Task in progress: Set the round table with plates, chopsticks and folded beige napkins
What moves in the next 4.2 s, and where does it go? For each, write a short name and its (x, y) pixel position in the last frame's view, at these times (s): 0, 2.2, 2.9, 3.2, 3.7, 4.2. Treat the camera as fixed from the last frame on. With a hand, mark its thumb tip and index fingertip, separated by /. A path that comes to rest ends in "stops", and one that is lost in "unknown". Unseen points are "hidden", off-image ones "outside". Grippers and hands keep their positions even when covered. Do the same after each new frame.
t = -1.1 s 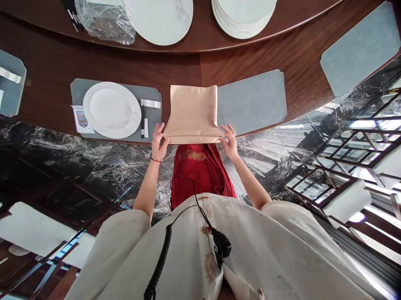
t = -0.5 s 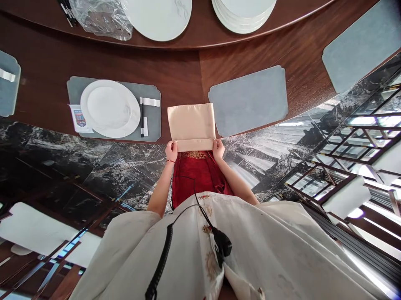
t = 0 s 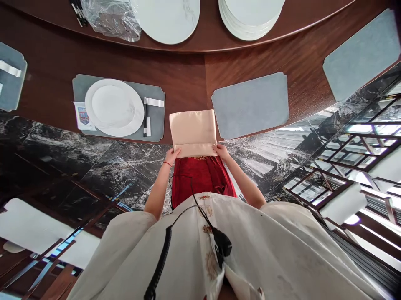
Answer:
beige cloth napkin: (194, 133) (212, 146) (195, 125) (193, 127) (190, 127) (191, 125)
left hand: (182, 147)/(180, 149) (203, 144)/(201, 138) (195, 130)/(198, 133) (194, 129)/(191, 133) (194, 127)/(189, 131) (191, 126)/(186, 128)
right hand: (211, 145)/(212, 148) (207, 135)/(208, 137) (201, 131)/(203, 129) (201, 133)/(198, 126) (194, 135)/(189, 134) (196, 135)/(198, 126)

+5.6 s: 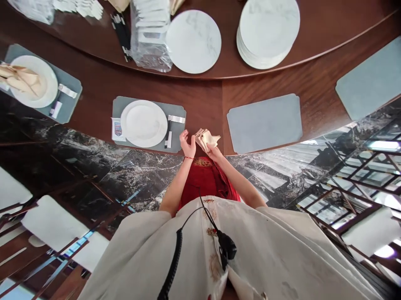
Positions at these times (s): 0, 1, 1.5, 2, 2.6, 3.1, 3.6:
beige cloth napkin: (206, 140) (130, 120) stops
large marbled white plate: (194, 42) (194, 42) (194, 42) (185, 63) (243, 111) stops
gray placemat: (265, 123) (265, 123) (265, 123) (265, 123) (265, 123) (265, 123) (245, 112)
right hand: (205, 143)/(203, 140) (151, 123)/(151, 125) (199, 63)/(200, 65) (203, 74)/(206, 72) (274, 93)/(267, 97) (269, 112)/(266, 110) (274, 105)/(275, 102)

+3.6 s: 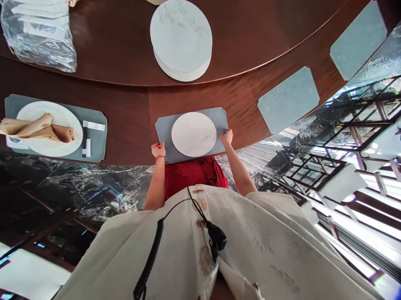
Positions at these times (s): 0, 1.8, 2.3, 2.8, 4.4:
gray placemat: (192, 135) (184, 130) stops
large wooden turntable: (216, 29) outside outside outside (88, 18)
left hand: (163, 143)/(159, 144) (28, 64)/(18, 54) (73, 64)/(65, 58) (127, 78)/(119, 68) unknown

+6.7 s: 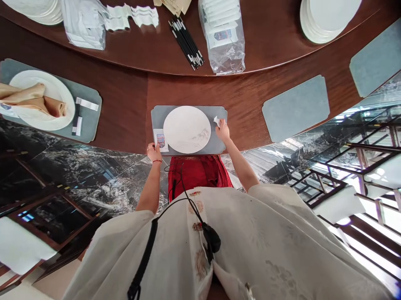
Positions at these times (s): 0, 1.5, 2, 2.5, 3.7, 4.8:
white chopstick rest: (217, 121) (189, 141) stops
pair of black chopsticks: hidden hidden (210, 73) (208, 81) (145, 153) (168, 150)
small white toothpick packet: hidden hidden hidden hidden (125, 146) (153, 142)
left hand: (158, 144)/(156, 145) (149, 34)/(152, 34) (154, 28)/(152, 27) (154, 27)/(153, 29) (152, 150)/(146, 152) (158, 145)/(160, 143)
right hand: (215, 124)/(217, 121) (213, 115)/(214, 109) (209, 77)/(210, 81) (202, 89)/(206, 91) (150, 159)/(150, 152) (158, 156)/(156, 158)

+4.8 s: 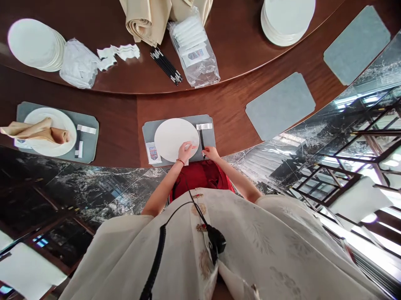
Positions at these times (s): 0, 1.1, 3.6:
pair of black chopsticks: (202, 141) (197, 134) (197, 134)
small white toothpick packet: (190, 148) (185, 147) (202, 134)
left hand: (194, 144)/(193, 144) (186, 142)/(183, 136) (160, 151)/(155, 151)
right hand: (202, 151)/(203, 154) (187, 148)/(188, 152) (203, 128)/(204, 129)

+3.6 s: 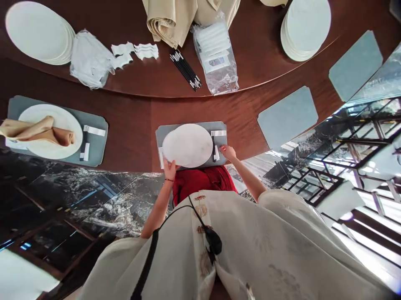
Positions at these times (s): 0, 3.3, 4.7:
white rimmed plate: (185, 148) (141, 207) (141, 207)
left hand: (175, 158)/(168, 155) outside outside/(252, 279)

